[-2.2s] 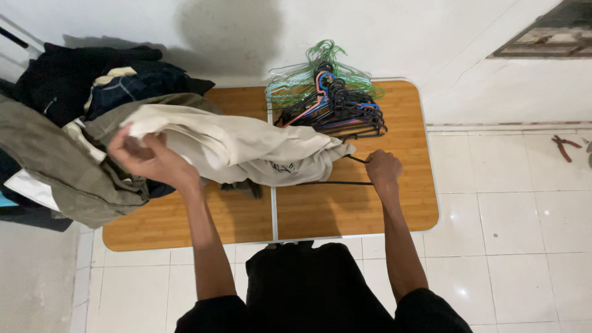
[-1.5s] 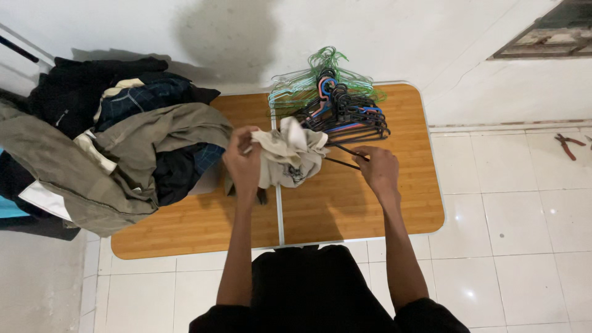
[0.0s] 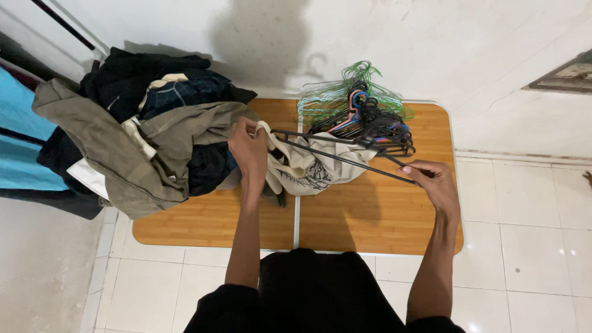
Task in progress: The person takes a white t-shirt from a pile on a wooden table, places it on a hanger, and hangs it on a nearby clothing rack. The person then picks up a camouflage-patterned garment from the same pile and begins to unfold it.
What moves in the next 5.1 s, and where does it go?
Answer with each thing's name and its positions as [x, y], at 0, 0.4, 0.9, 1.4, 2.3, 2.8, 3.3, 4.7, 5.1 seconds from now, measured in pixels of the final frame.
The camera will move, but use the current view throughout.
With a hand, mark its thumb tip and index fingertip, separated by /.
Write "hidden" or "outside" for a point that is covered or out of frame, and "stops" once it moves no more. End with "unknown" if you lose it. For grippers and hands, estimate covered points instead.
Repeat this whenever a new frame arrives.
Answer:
white printed t-shirt: [310, 168] [318, 167] [313, 165] [316, 157] [291, 162] [303, 163] [313, 157] [311, 162] [272, 179]
black plastic hanger: [342, 155] [329, 154] [328, 150] [330, 140] [301, 122] [286, 122] [302, 121] [327, 117] [291, 119]
left hand: [261, 127]/[256, 128] [274, 131]/[268, 130] [269, 133]/[266, 130] [317, 131]/[311, 132] [277, 127]/[277, 115] [262, 130]/[265, 120] [271, 135]/[272, 122] [233, 143]/[238, 128] [176, 176]/[179, 163]
right hand: [404, 170]/[401, 171] [366, 170]/[368, 170] [370, 162]/[369, 161] [362, 155]/[363, 154] [309, 167]/[307, 154] [376, 141]/[377, 141] [401, 125]/[403, 119] [385, 124]/[381, 110] [350, 123]/[346, 108]

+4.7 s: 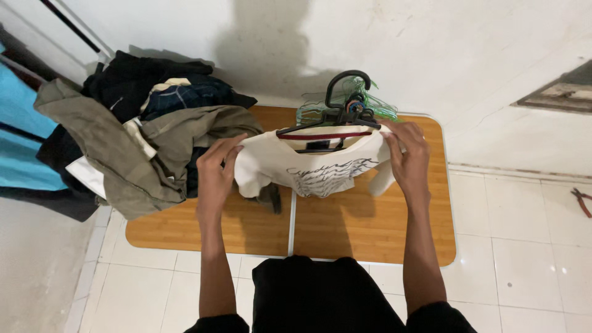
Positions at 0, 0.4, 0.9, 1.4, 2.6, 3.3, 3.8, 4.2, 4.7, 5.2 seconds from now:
white printed t-shirt: [314, 168] [287, 174] [223, 201] [161, 239] [19, 102] [11, 99] outside [6, 133] [7, 135] outside
black plastic hanger: [331, 125] [293, 129] [106, 187] outside outside outside outside outside outside outside
left hand: [237, 148]/[243, 134] [181, 179]/[185, 166] [57, 251]/[45, 245] outside outside outside outside outside outside outside
right hand: [386, 134]/[383, 120] [353, 131]/[350, 116] [206, 153]/[190, 140] [50, 214]/[15, 212] outside outside outside outside outside outside

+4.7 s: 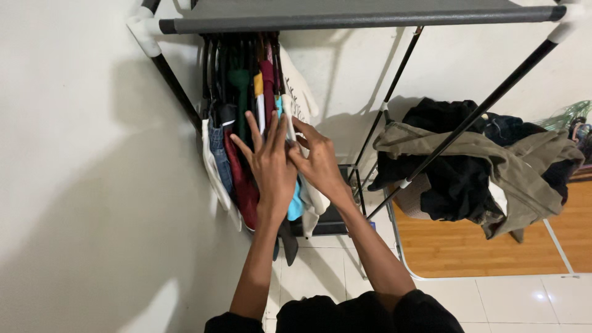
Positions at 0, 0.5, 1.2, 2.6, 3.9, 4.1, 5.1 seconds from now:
white printed t-shirt: [307, 176] [299, 161] [310, 175] [277, 183] stops
black plastic hanger: [281, 74] [272, 72] [288, 85] hidden hidden hidden hidden
left hand: [291, 147]/[283, 115] [277, 142]/[269, 111] [301, 154]/[302, 131] [560, 218]/[558, 203] [537, 162]/[523, 152] [510, 180]/[494, 168] [490, 189]/[479, 178]
right hand: [295, 146]/[294, 116] [283, 143]/[279, 115] [305, 160]/[304, 137] [591, 238]/[587, 228] [551, 163]/[544, 151] [513, 177]/[502, 155] [479, 185]/[468, 158]

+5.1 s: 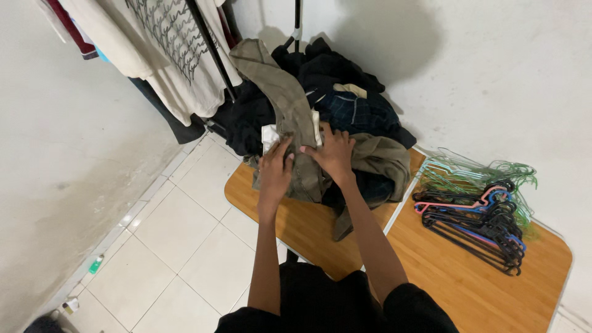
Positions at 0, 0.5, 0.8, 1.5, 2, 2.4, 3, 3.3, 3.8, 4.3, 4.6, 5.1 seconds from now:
olive camouflage trousers: [305, 148] [301, 148] [305, 152] [388, 172] [499, 240] [568, 288] [495, 276] [490, 289] [508, 290] [492, 277] [499, 283] [480, 271]
left hand: [291, 154]/[290, 138] [279, 143]/[276, 127] [277, 133]/[277, 122] [346, 171]/[349, 146] [413, 207]/[408, 191] [444, 229]/[433, 226] [440, 251]/[430, 247] [441, 252]/[433, 245] [449, 258]/[447, 251] [446, 258]/[437, 253] [442, 251]/[447, 223] [441, 249]/[444, 241]
right hand: [299, 151]/[319, 125] [312, 144]/[322, 137] [324, 148]/[336, 139] [422, 187]/[438, 180] [527, 253]/[537, 246] [562, 286]/[566, 280] [478, 271]/[474, 261] [484, 259]/[502, 247] [445, 262]/[463, 234] [437, 247]/[443, 232] [469, 251]/[475, 245] [499, 255]/[495, 248]

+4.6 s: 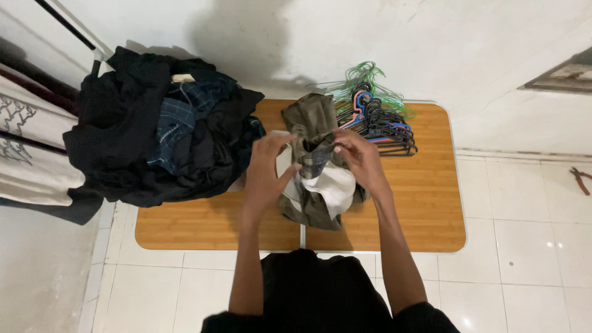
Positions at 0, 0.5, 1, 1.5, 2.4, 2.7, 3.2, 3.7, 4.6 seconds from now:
olive camouflage trousers: [316, 165] [316, 165] [318, 164] [336, 164] [341, 157] [338, 159] [339, 157] [345, 155] [349, 161]
left hand: [300, 166]/[290, 142] [315, 163]/[311, 155] [334, 175]/[330, 162] [337, 148]/[334, 142] [347, 131]/[340, 134] [342, 127]/[323, 138] [348, 132]/[333, 131] [337, 155]/[339, 142] [342, 141]/[338, 140]
right hand: [336, 150]/[335, 142] [356, 138]/[354, 134] [358, 165]/[346, 144] [377, 145]/[369, 133] [352, 161]/[366, 144] [366, 153]/[369, 141] [375, 142]/[377, 132] [377, 139]/[378, 130] [384, 133]/[385, 123]

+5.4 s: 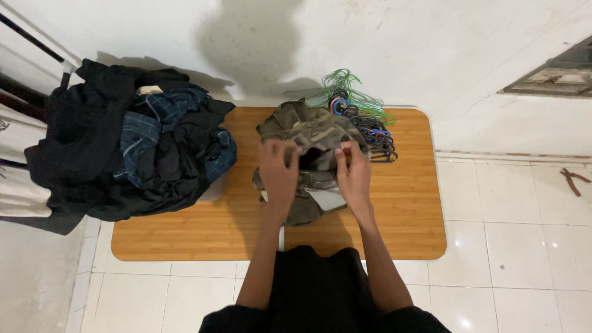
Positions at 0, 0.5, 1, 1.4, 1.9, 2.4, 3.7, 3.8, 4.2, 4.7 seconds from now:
olive camouflage trousers: [310, 162] [308, 161] [309, 161] [309, 162] [303, 161] [299, 160] [309, 170] [307, 173] [300, 171] [313, 174]
left hand: [298, 149]/[289, 147] [320, 157]/[305, 144] [327, 160]/[325, 152] [326, 168]/[327, 163] [303, 150]/[302, 151] [286, 141]/[286, 141] [289, 153]/[290, 151] [296, 152]/[297, 151] [307, 151]/[306, 148] [292, 137]/[293, 136]
right hand: [340, 150]/[343, 149] [338, 150]/[338, 151] [342, 150]/[342, 151] [345, 148]/[344, 148] [319, 176]/[332, 164] [330, 173]/[333, 163] [358, 150]/[354, 143] [355, 148]/[351, 142] [322, 172]/[328, 164] [337, 141]/[343, 143]

